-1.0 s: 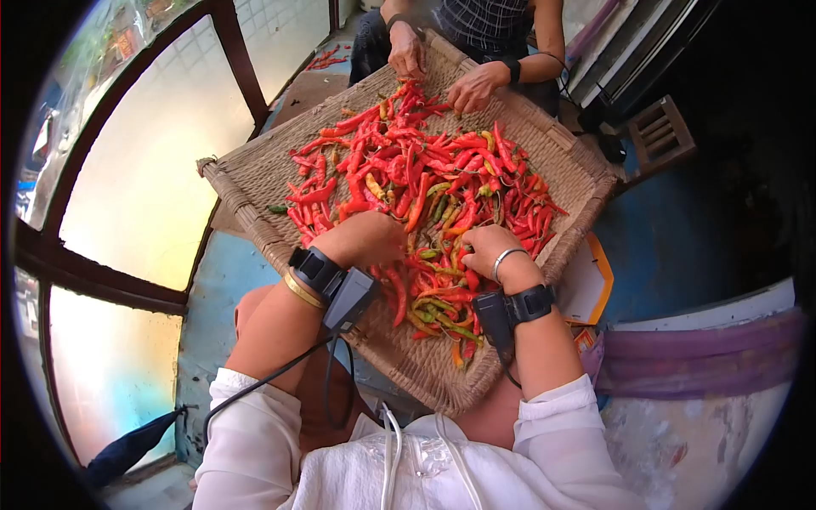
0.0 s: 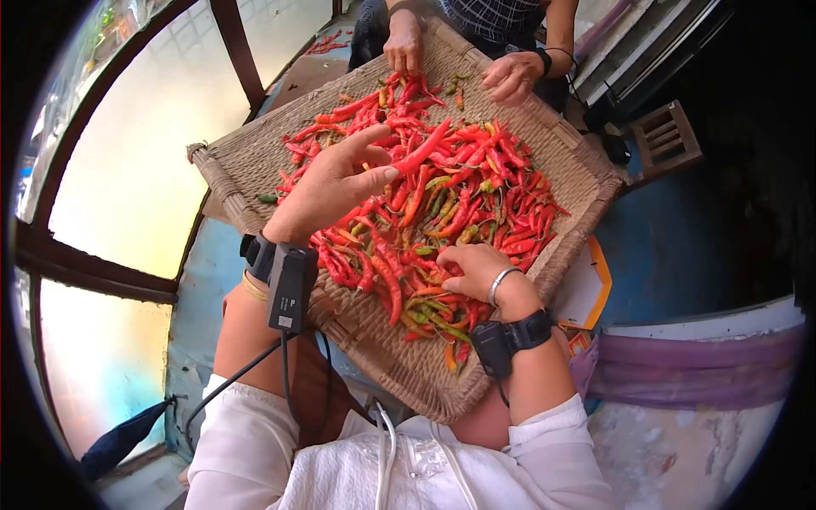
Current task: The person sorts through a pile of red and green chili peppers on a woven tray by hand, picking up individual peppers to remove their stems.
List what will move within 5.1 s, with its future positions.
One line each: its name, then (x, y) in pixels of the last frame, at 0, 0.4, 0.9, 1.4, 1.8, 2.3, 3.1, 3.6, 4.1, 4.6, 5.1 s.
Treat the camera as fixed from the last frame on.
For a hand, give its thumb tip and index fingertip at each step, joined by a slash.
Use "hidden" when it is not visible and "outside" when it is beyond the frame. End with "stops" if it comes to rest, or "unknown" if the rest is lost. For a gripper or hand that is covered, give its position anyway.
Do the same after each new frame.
long red chili pepper: (422, 148) (404, 148) stops
red chili pepper: hidden hidden (469, 228) (442, 240) (430, 158) hidden hidden hidden hidden hidden hidden
long orange-red chili pepper: hidden (439, 292) (439, 292) (439, 292) (439, 292) (442, 288) (460, 175) (422, 183) stops
curved yellow-green chili pepper: hidden hidden hidden hidden hidden hidden (423, 265) (440, 220) (436, 148) stops
left hand: (397, 186)/(392, 164) (392, 279)/(396, 276) (399, 278)/(408, 264) (427, 254)/(411, 245) (422, 208)/(417, 213) (439, 201)/(434, 180) (420, 275)/(395, 279) (412, 244)/(397, 234) (438, 225)/(438, 225) (423, 284)/(425, 272) (422, 294)/(417, 286)
right hand: (447, 285)/(445, 262) (431, 272)/(434, 257) (462, 235)/(470, 241) (443, 237)/(436, 236) (467, 212)/(469, 196) (439, 288)/(450, 280) (495, 192)/(485, 187) (453, 237)/(448, 233) (456, 301)/(461, 287) (456, 306)/(463, 291) (471, 225)/(475, 204)

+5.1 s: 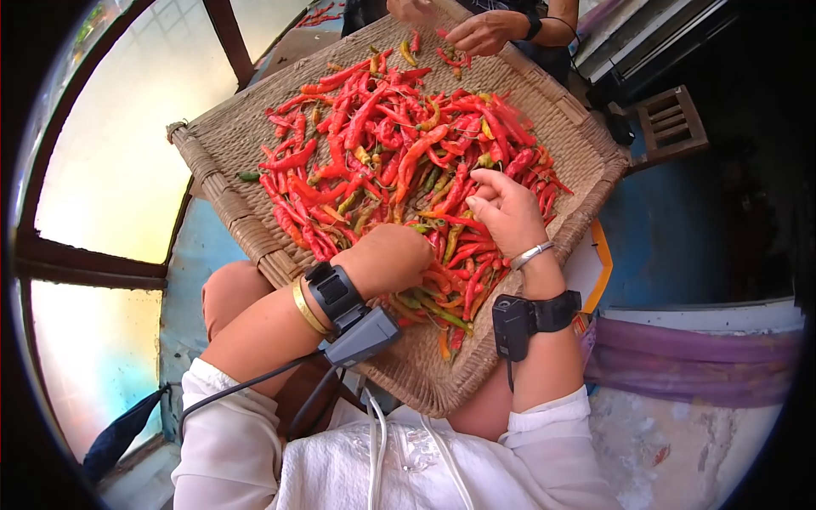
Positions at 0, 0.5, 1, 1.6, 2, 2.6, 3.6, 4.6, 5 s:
slender orange chili pepper: (440, 270) (411, 248) (428, 130) stops
plump red chili pepper: hidden hidden hidden hidden (430, 249) (421, 181) hidden hidden hidden
yellow chili pepper: hidden hidden hidden hidden hidden hidden (485, 122) (473, 135) (473, 135)
curved green chili pepper: hidden hidden hidden hidden hidden hidden hidden (440, 238) (492, 165)
left hand: (415, 277)/(410, 268) (387, 248)/(384, 245) (409, 233)/(420, 207) (417, 269)/(424, 253) (413, 274)/(405, 259) (425, 209)/(415, 210) (421, 169)/(427, 177) (404, 282)/(413, 270) (417, 271)/(410, 261)
right hand: (469, 202)/(474, 180) (451, 259)/(448, 245) (448, 275)/(452, 260) (473, 219)/(481, 189) (459, 267)/(458, 260) (454, 256)/(459, 244) (443, 228)/(449, 222) (466, 239)/(480, 235) (479, 192)/(476, 174)

